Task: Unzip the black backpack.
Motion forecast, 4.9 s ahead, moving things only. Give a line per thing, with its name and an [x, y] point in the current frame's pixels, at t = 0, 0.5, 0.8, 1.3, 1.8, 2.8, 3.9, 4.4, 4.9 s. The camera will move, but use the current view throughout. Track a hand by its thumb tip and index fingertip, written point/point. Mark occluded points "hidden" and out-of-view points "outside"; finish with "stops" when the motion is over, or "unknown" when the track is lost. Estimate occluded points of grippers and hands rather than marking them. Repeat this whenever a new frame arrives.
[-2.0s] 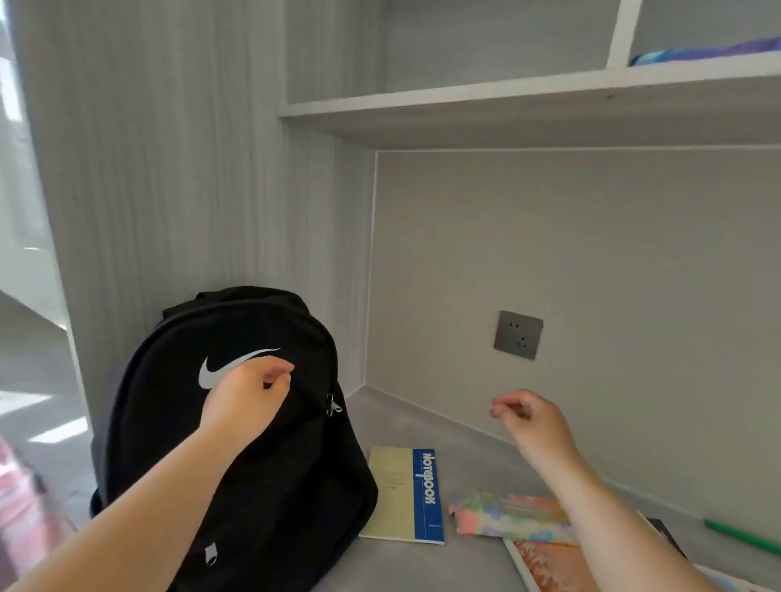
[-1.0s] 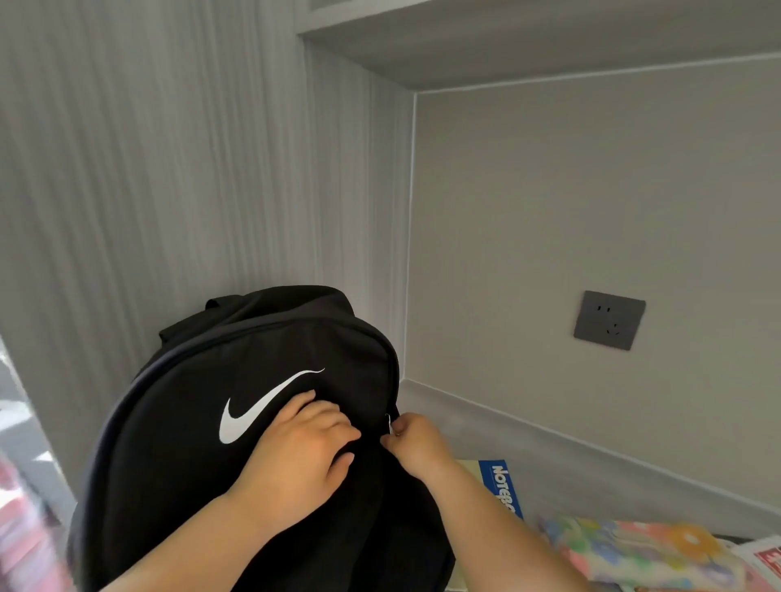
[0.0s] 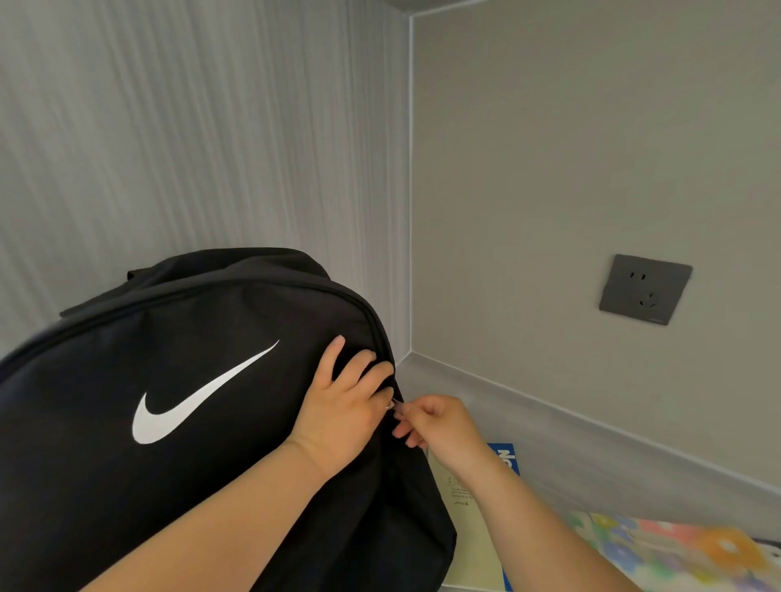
black Nike backpack: [232, 464] [201, 480] [218, 490] [208, 498] [210, 511] [199, 531] [211, 542] [238, 527] [250, 523]
left hand: [372, 399]/[375, 390] [307, 292]/[302, 296] [316, 303]/[312, 313] [195, 278]/[202, 293] [247, 277]/[248, 282] [6, 290]/[37, 318] outside outside [29, 480]/[43, 487]
right hand: [397, 400]/[387, 416] [399, 400]/[394, 416] [320, 330]/[339, 335] [309, 326]/[330, 337] [262, 305]/[288, 291] [198, 319]/[179, 317] [119, 414]/[82, 418] [100, 322]/[118, 309] [205, 333]/[186, 310]

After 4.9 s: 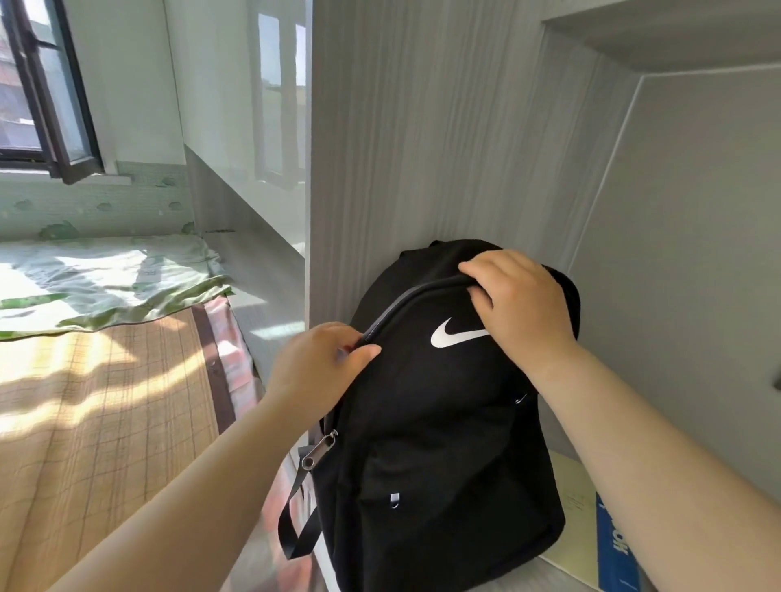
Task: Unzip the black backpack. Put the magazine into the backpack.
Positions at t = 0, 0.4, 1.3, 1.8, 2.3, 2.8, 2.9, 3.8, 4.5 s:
black Nike backpack: [445, 421] [434, 417] [437, 420] [438, 415] [564, 510] [564, 510] [564, 510] hidden hidden
left hand: [375, 336]/[364, 346] [358, 326]/[372, 318] [402, 449]/[366, 337] [476, 514]/[462, 488] outside outside outside outside outside
right hand: [477, 288]/[468, 271] [497, 304]/[493, 303] outside/[488, 586] outside/[496, 576] outside outside outside outside outside

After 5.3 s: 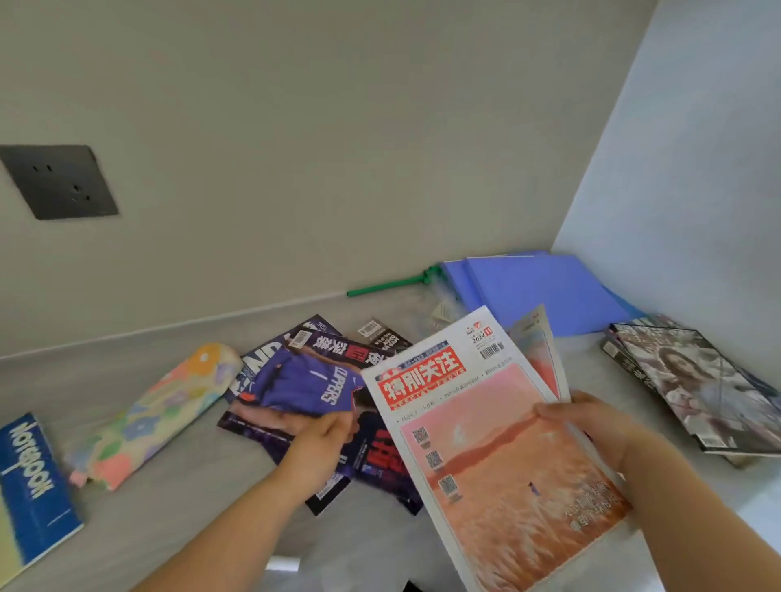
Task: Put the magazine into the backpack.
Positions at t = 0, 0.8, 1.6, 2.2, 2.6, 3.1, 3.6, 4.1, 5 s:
stack of magazines with pink Special Focus cover: [494, 452] [488, 450] [463, 419] [352, 294] [339, 313] [343, 324] [353, 321] outside hidden
left hand: [345, 413]/[362, 415] [450, 423]/[444, 403] [425, 394]/[415, 386] [304, 300]/[300, 285] [299, 316]/[287, 304] [310, 319]/[299, 307] [295, 315]/[284, 304] outside unknown
right hand: [529, 411]/[523, 412] [517, 414]/[525, 395] [498, 375]/[494, 355] [413, 254]/[413, 250] [399, 283]/[389, 266] [401, 292]/[400, 296] [393, 279]/[400, 262] [119, 275]/outside unknown

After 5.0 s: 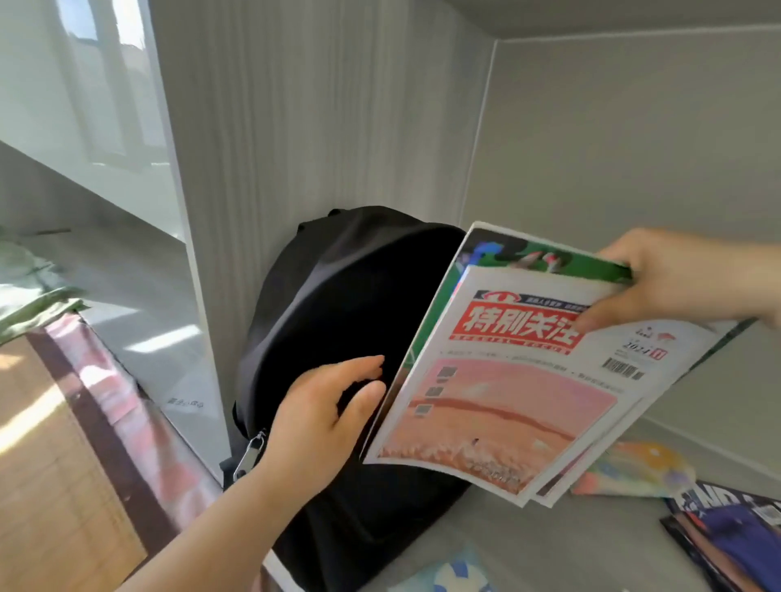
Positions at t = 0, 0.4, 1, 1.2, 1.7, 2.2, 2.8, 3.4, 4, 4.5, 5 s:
black Nike backpack: [354, 391] [353, 403] [364, 407] [364, 399] [360, 392] [358, 382] [353, 393] [608, 456] stops
stack of magazines with pink Special Focus cover: [512, 378] [453, 230] [391, 341] [358, 372] [356, 378] [343, 373] [335, 364] [374, 355] hidden hidden hidden
stack of purple NBA magazines: [732, 537] [732, 537] [732, 537] [732, 537] [732, 537] [732, 537] [732, 537] [732, 537] outside outside outside
left hand: [392, 377]/[400, 346] [349, 417]/[341, 412] [361, 478]/[357, 474] [353, 459]/[355, 470] [347, 466]/[349, 465] [357, 426]/[358, 455] [352, 441]/[357, 447] [612, 533]/[620, 522] outside outside outside
right hand: [567, 337]/[563, 324] [528, 202]/[524, 167] [434, 310]/[419, 299] [372, 333]/[364, 324] [379, 351]/[369, 338] [353, 332]/[354, 319] [367, 337]/[354, 279] [718, 519]/[697, 509] outside outside outside

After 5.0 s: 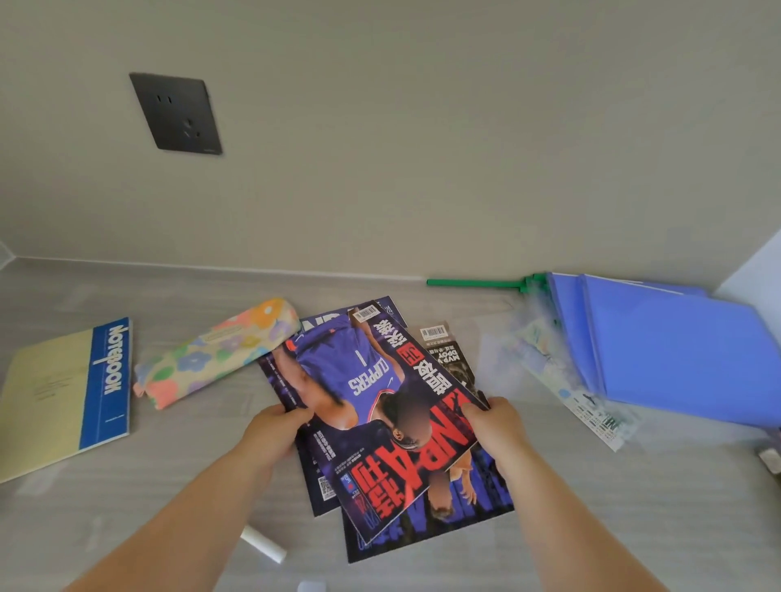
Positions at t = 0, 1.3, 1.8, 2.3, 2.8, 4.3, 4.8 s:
stack of purple NBA magazines: [378, 415] [335, 386] [227, 290] [183, 312] [174, 352] [50, 339] [41, 335]
left hand: [312, 410]/[317, 406] [323, 398]/[319, 386] [283, 337]/[279, 315] [246, 316]/[240, 304] [223, 258]/[205, 254] [213, 265]/[195, 229] [241, 265]/[216, 249]
right hand: [460, 403]/[467, 411] [416, 385]/[422, 386] [413, 345]/[410, 329] [400, 350]/[397, 333] [393, 347]/[394, 327] [385, 272]/[392, 188] [338, 266]/[348, 255]

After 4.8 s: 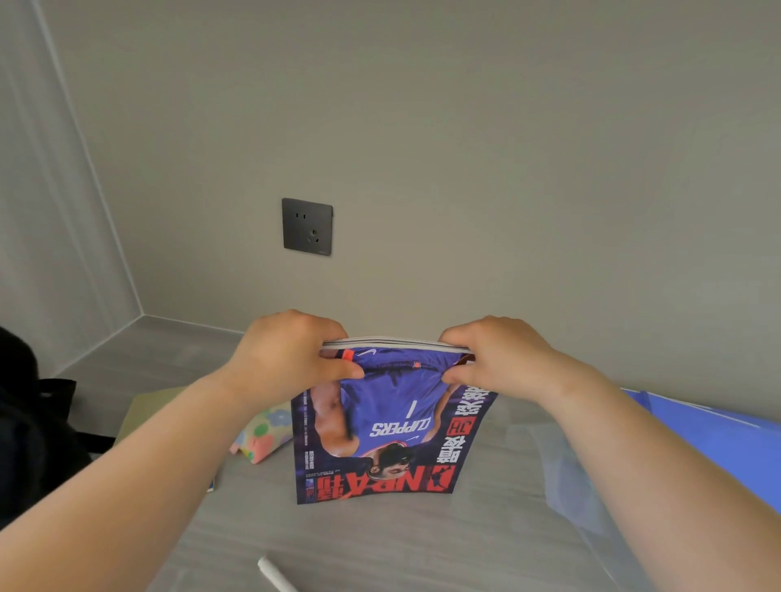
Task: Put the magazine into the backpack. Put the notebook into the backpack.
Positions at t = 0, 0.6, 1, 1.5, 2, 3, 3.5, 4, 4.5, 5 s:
black Nike backpack: [31, 433] [31, 433] [31, 433] [31, 433] [31, 433] [31, 433] [31, 433] [31, 433] outside outside
stack of purple NBA magazines: [390, 417] [379, 409] [378, 407] [268, 397] outside outside outside outside outside outside
beige and blue notebook: [146, 413] [146, 413] [146, 413] [146, 413] [146, 413] [146, 413] [146, 413] [146, 413] [146, 413] [137, 442]
left hand: [367, 357]/[346, 341] [293, 383]/[293, 358] [297, 412]/[296, 398] [94, 417]/[82, 405] unknown
right hand: [438, 365]/[446, 357] [465, 385]/[463, 365] [430, 427]/[425, 412] [341, 389]/[327, 381] outside outside outside outside [187, 446]/[204, 439] [170, 445]/[184, 450]

